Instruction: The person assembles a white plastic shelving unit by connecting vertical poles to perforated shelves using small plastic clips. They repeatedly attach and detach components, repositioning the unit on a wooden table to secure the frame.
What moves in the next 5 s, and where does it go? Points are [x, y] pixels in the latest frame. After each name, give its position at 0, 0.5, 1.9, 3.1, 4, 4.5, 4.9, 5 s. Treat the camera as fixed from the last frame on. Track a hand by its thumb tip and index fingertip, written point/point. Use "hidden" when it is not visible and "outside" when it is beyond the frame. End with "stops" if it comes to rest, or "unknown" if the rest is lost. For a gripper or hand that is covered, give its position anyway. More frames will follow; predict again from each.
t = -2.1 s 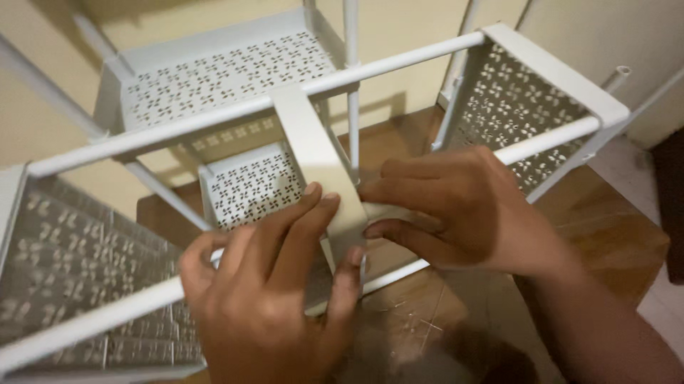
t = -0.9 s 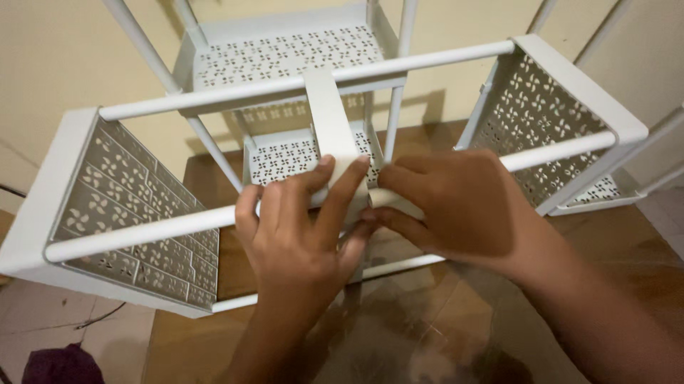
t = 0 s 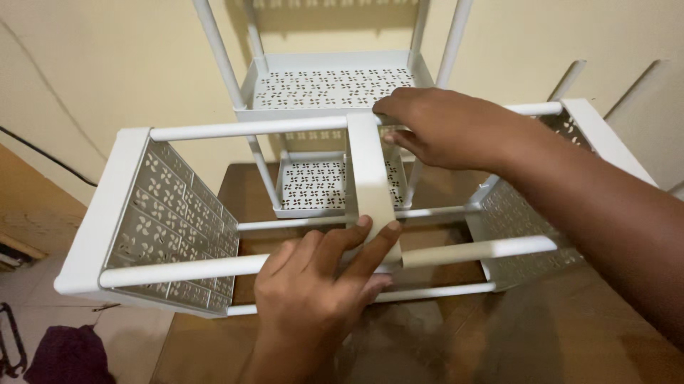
white two-shelf rack section: [251, 213] [253, 219] [238, 215] [221, 318] [254, 281] [245, 274] [258, 265] [263, 255]
white perforated tray with four poles: [545, 197] [555, 207] [559, 210] [624, 289] [525, 263] [518, 279] [511, 264] [504, 251]
left hand: [392, 287]/[393, 226] [382, 218]/[361, 181] [383, 160]/[364, 112] [393, 271]/[373, 205] outside/[379, 322] [365, 286]/[354, 242] [379, 192]/[374, 165] [374, 175]/[365, 153]
right hand: [385, 139]/[379, 119] [380, 141]/[377, 127] [379, 144]/[378, 126] [391, 250]/[401, 221] [388, 366]/[385, 334] [398, 229]/[409, 221] [387, 177]/[382, 166] [375, 175]/[365, 160]

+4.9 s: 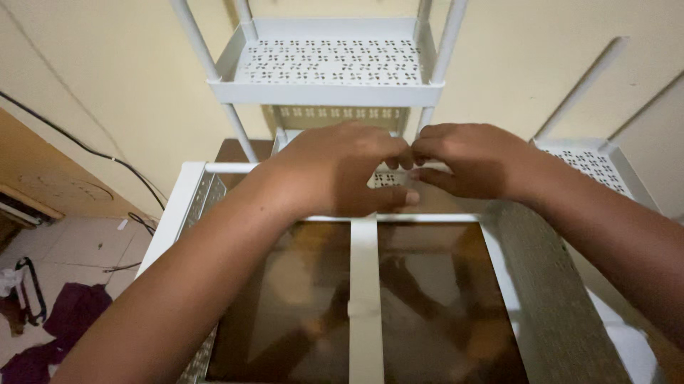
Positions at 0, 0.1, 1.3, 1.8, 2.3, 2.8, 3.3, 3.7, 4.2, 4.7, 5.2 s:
white two-shelf rack section: [273, 277] [277, 262] [276, 245] stops
white perforated tray with four poles: [556, 288] [547, 270] [536, 248] stops
left hand: [411, 203]/[404, 166] [403, 178]/[392, 148] [385, 193]/[375, 184] [385, 192]/[365, 189] [384, 191]/[367, 185] [383, 192]/[364, 187] [381, 191]/[390, 175] [381, 190]/[383, 179] [380, 190]/[375, 180] [382, 189]/[367, 186] [388, 188]/[370, 184]
right hand: [416, 177]/[410, 162] [402, 172]/[390, 153] [386, 184]/[383, 175] [388, 186]/[383, 173] [383, 184]/[390, 171] [385, 185]/[380, 172] [384, 187]/[373, 166] stops

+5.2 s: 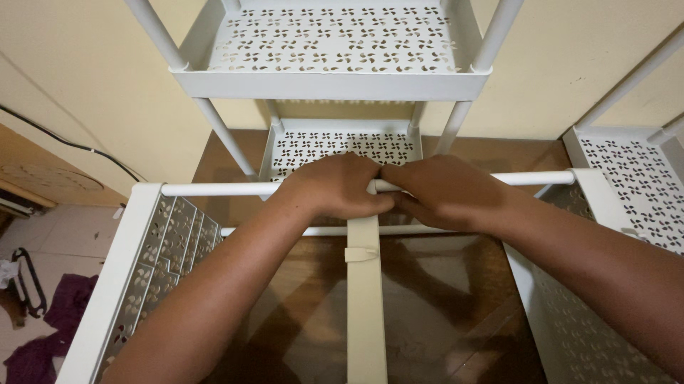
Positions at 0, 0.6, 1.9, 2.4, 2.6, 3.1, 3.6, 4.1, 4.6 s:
white two-shelf rack section: [256, 286] [254, 289] [212, 373] [205, 367] [215, 358] [221, 370] [235, 277] [220, 272] [241, 310]
white perforated tray with four poles: [582, 288] [582, 290] outside outside outside outside outside outside outside
left hand: [396, 205]/[372, 193] [386, 207]/[380, 190] [455, 227]/[433, 174] [460, 355]/[458, 301] [462, 367]/[457, 321] outside/[480, 358] outside outside/[445, 327] unknown
right hand: [391, 203]/[378, 181] [391, 210]/[373, 179] [523, 256]/[502, 203] [499, 374]/[496, 339] outside/[499, 347] outside outside outside/[646, 196] outside

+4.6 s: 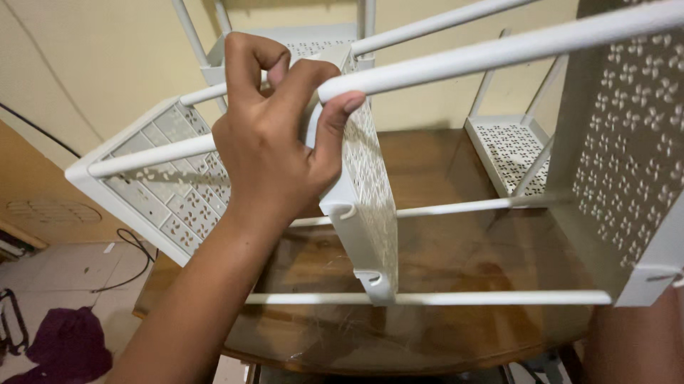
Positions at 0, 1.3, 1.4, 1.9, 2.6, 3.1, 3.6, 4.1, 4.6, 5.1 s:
white two-shelf rack section: [251, 187] [421, 212] [428, 211] [439, 213] [451, 240] [455, 253] [459, 256] [452, 240] [450, 228] [450, 228]
white perforated tray with four poles: [625, 160] hidden hidden [257, 32] [73, 155] [131, 223] [205, 248] [214, 242] stops
left hand: [360, 95]/[330, 87] [243, 91]/[277, 102] [243, 103]/[278, 111] [270, 159]/[291, 147] [294, 202]/[316, 195] [234, 238]/[251, 232] [107, 242]/[155, 229] [136, 250]/[197, 220] [240, 235]/[243, 211] [319, 196]/[334, 187]
right hand: [611, 160]/[555, 153] [639, 81]/[606, 102] [637, 60]/[605, 80] [563, 38]/[555, 36] [413, 119]/[443, 118] [390, 215]/[429, 196] [388, 266]/[407, 243] [385, 300]/[389, 269] [391, 281]/[408, 232] [389, 159]/[401, 140]

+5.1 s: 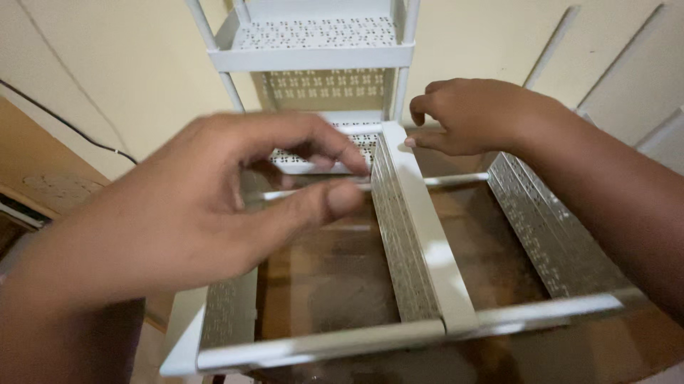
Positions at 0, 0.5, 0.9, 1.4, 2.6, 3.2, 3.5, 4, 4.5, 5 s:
white two-shelf rack section: [497, 235] [495, 179] [487, 174] [498, 197] [502, 208] stops
white perforated tray with four poles: [219, 288] [258, 202] [258, 194] [259, 168] [264, 162] [275, 165] stops
left hand: [360, 208]/[370, 191] [460, 109]/[434, 117] [424, 131]/[399, 138] [387, 168]/[383, 158] [389, 163]/[396, 152] [396, 157]/[397, 146] [395, 161]/[395, 147] [392, 161]/[394, 148] [387, 166]/[390, 151] [388, 169]/[391, 149]
right hand: [409, 145]/[420, 122] [379, 142]/[365, 131] [382, 153]/[364, 140] [403, 158]/[404, 153] [406, 143]/[411, 153] stops

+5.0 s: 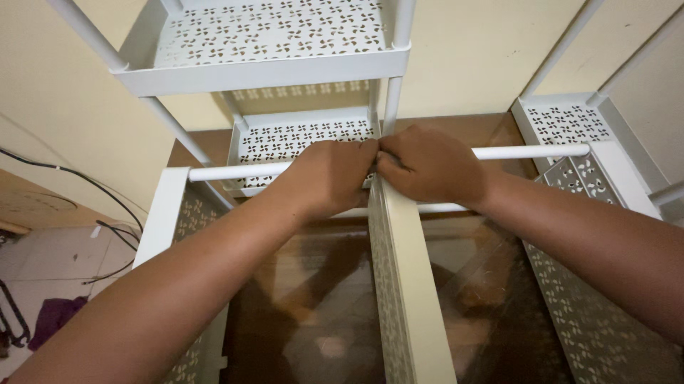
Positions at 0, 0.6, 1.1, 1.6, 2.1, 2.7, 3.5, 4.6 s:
white two-shelf rack section: [508, 261] [502, 263] [502, 263] [501, 264] [502, 270] [507, 295] [497, 309] [526, 318]
white perforated tray with four poles: [187, 256] [181, 259] [179, 260] [183, 258] [178, 276] [174, 364] [143, 338] [150, 322]
left hand: [363, 187]/[365, 161] [368, 182]/[364, 162] [360, 182]/[364, 160] [365, 177]/[367, 159] [358, 179]/[361, 165] [333, 213]/[323, 186] outside outside/[153, 370]
right hand: [378, 158]/[388, 167] [379, 160]/[387, 166] [378, 159]/[385, 164] [376, 158]/[388, 166] [381, 156]/[388, 164] [385, 154]/[393, 161] [396, 314]/[397, 251] outside/[526, 366]

